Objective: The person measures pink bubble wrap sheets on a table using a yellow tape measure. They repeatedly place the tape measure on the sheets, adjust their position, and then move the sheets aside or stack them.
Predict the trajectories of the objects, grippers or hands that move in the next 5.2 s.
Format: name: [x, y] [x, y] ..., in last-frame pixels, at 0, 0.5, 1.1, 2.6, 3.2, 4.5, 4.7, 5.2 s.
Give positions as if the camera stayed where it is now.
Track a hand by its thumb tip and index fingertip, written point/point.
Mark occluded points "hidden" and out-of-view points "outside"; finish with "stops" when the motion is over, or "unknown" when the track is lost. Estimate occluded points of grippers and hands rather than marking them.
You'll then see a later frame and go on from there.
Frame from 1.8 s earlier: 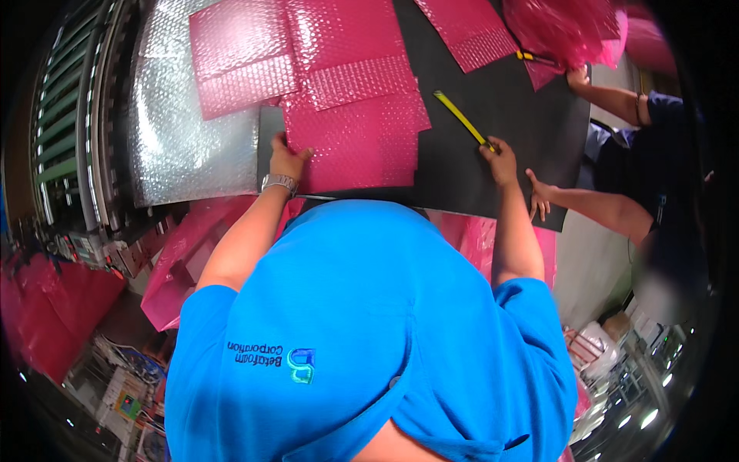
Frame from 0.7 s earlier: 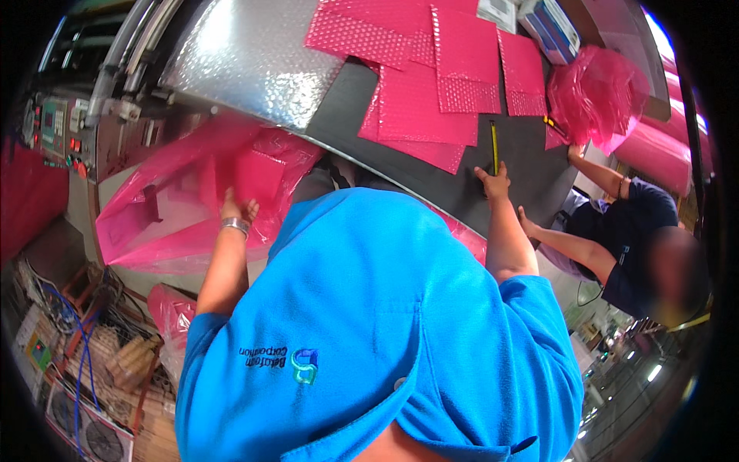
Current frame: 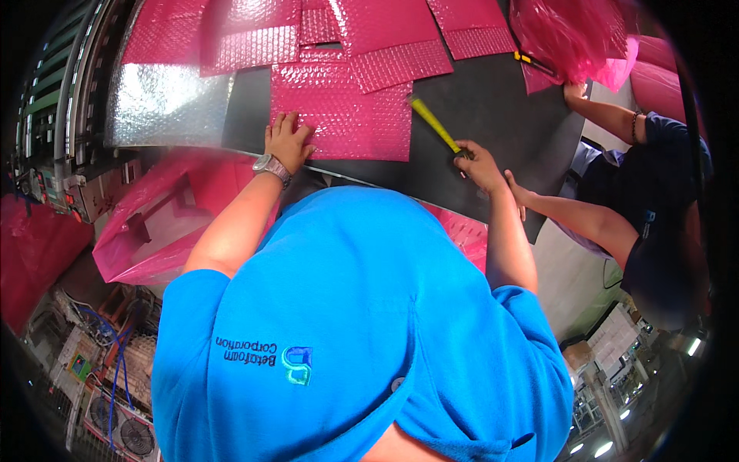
yellow tape measure: [463, 155] [455, 130] [456, 131] [481, 162] [481, 162] [464, 136] stops
pink bubble wrap sheet: [341, 112] [340, 119] [341, 119] [345, 118] [529, 98] [521, 104] stops
left hand: [310, 147]/[310, 127] [306, 149]/[309, 125] [306, 148]/[308, 124] [302, 158]/[302, 137] [296, 125]/[277, 118] [314, 156]/[328, 127] [314, 155]/[328, 127] unknown
right hand: [455, 159]/[455, 142] [453, 137]/[449, 126] [453, 138]/[448, 127] [406, 135]/[413, 124] [537, 142]/[531, 149] [466, 148]/[455, 125] stops

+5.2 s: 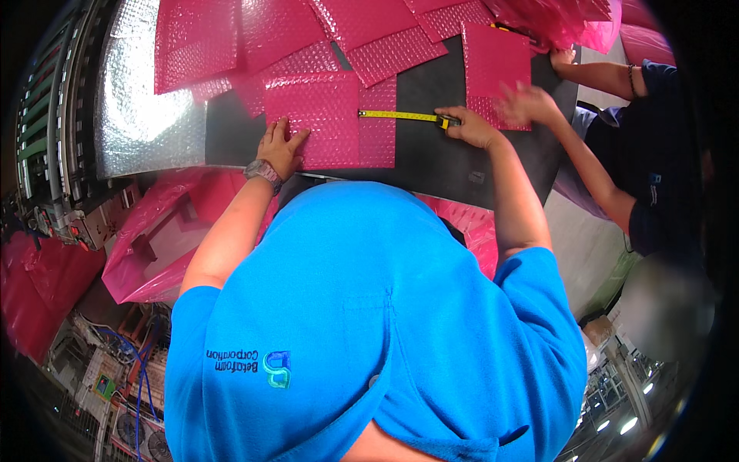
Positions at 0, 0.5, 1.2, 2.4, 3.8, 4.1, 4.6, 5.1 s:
yellow tape measure: [447, 121] [461, 123] [460, 140] [460, 140] [478, 101] [477, 101] [474, 101] [487, 111]
pink bubble wrap sheet: [330, 120] [330, 120] [337, 82] outside stops
pink bubble wrap sheet: [376, 36] [376, 36] [376, 36] [376, 36] [388, 70] [390, 69] [387, 71] [383, 73]
right hand: [450, 134]/[436, 110] [455, 137]/[452, 111] [405, 112]/[401, 104] [361, 134]/[368, 109] [473, 114]/[471, 93] [472, 112]/[470, 91] [471, 113]/[469, 90] [471, 111]/[486, 99]

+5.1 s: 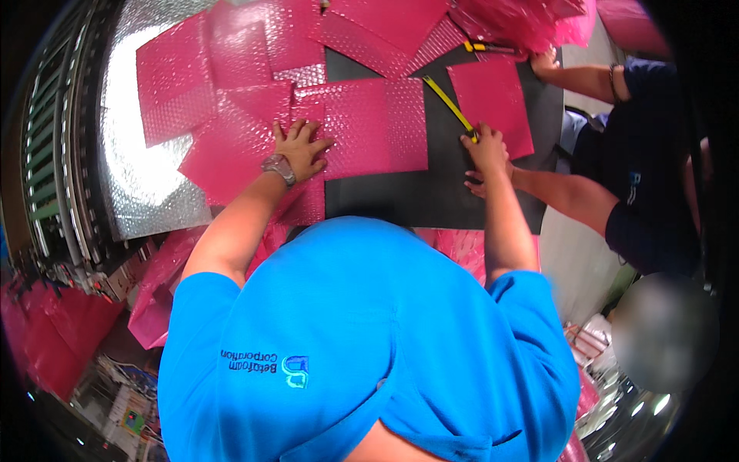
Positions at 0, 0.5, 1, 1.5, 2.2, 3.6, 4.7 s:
yellow tape measure: [476, 137] [468, 143] [459, 150] stops
pink bubble wrap sheet: [365, 127] [394, 124] [248, 149] [237, 263] [210, 256] hidden hidden
stack of pink bubble wrap sheets: hidden hidden hidden hidden [302, 132] [266, 64] [332, 83]
left hand: [322, 163]/[329, 140] [272, 202]/[249, 176] [249, 189]/[248, 171] [238, 291]/[241, 289] [172, 109]/[158, 110] [210, 88]/[216, 85] [245, 138]/[248, 138]
right hand: [460, 140]/[475, 124] [452, 135]/[456, 126] [308, 166]/[297, 138] [272, 216]/[270, 203] [328, 146]/[347, 99] [308, 53]/[324, 36] [380, 75]/[397, 41]

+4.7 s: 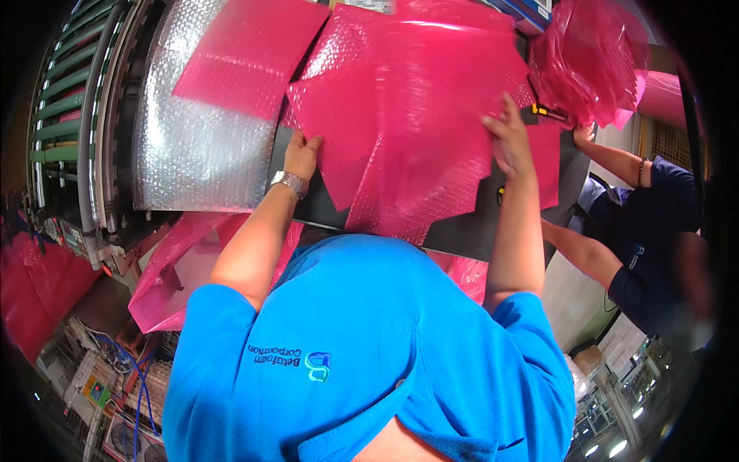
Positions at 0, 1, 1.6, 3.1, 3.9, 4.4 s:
stack of pink bubble wrap sheets: [427, 110] [398, 98] [428, 70] [464, 185] [408, 144] [390, 184]
left hand: [316, 133]/[314, 133] [302, 61]/[279, 40] [223, 69]/[213, 59] [379, 192]/[377, 124] [328, 180]/[327, 154] [339, 178]/[338, 150]
right hand: [479, 121]/[493, 93] [449, 115]/[442, 100] [496, 75]/[479, 58] [418, 173]/[401, 137] [448, 183]/[445, 154] [424, 199]/[430, 163]

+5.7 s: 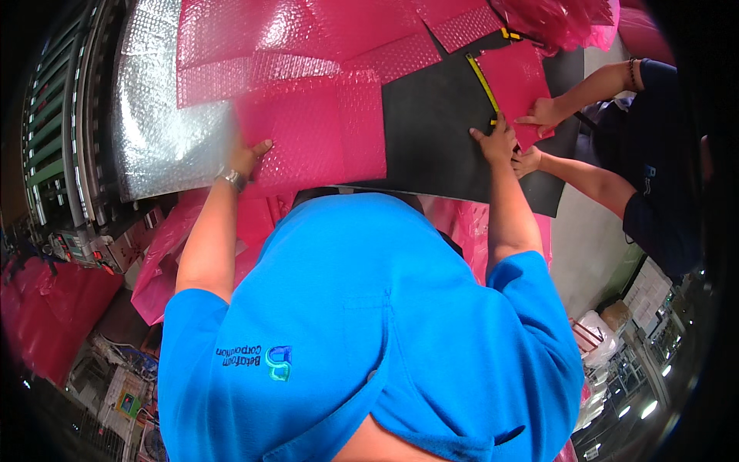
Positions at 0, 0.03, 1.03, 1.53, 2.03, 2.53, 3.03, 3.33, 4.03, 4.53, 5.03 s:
yellow tape measure: [497, 121] [494, 120] [447, 122] [442, 123] [441, 124] [471, 122] stops
stack of pink bubble wrap sheets: [309, 131] [309, 131] [321, 136] [321, 135] [320, 135] [332, 136] [338, 142] [343, 135] stops
pink bubble wrap sheet: hidden hidden hidden hidden hidden hidden [420, 89] [546, 71] hidden hidden hidden
pink bubble wrap sheet: hidden hidden hidden hidden hidden hidden hidden hidden [369, 107] [385, 98] [341, 93]
large translucent pink plastic bag: [185, 252] [185, 252] [185, 252] [185, 252] [185, 252] [185, 252] [185, 252] [185, 252] [185, 252] [215, 244] [220, 257]
left hand: [268, 141]/[256, 125] [268, 142]/[256, 126] [275, 136]/[271, 120] [276, 136]/[273, 120] [277, 135]/[271, 121] [293, 144]/[272, 122] [288, 136]/[273, 126] [288, 134]/[261, 120] [269, 172]/[268, 164] [217, 264]/[223, 274] [277, 263]/[283, 260]
right hand: [475, 130]/[504, 114] [477, 130]/[506, 114] [444, 134]/[440, 115] [439, 135]/[435, 115] [438, 136]/[434, 115] [418, 123]/[433, 109] [469, 111]/[473, 98] [501, 86]/[495, 80] [419, 120]/[422, 112] [443, 102]/[439, 94] [413, 96]/[407, 75]

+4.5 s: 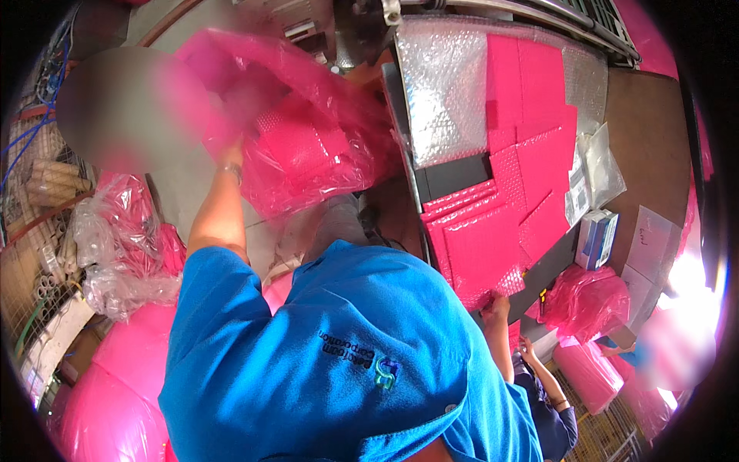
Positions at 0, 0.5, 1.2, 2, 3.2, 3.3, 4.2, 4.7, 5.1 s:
pink bubble wrap sheet: [485, 252] [504, 239] [357, 163] [313, 165] hidden hidden hidden hidden hidden
large translucent pink plastic bag: [277, 125] [276, 141] [289, 174] [260, 173] [322, 153] [312, 148] stops
left hand: [247, 132]/[227, 140] [283, 209]/[285, 212] [277, 278]/[288, 275] [192, 307]/[198, 297] [435, 245]/[421, 233] [449, 241]/[446, 225] [447, 224]/[464, 196] [450, 225]/[465, 194] [441, 222]/[439, 206]
right hand: [495, 289]/[497, 283] [511, 283]/[519, 271] [391, 216]/[402, 194] [358, 225]/[353, 213] [476, 298]/[497, 303] [475, 296]/[494, 299] [480, 318]/[487, 298] [480, 317]/[488, 298] [483, 322]/[491, 306]

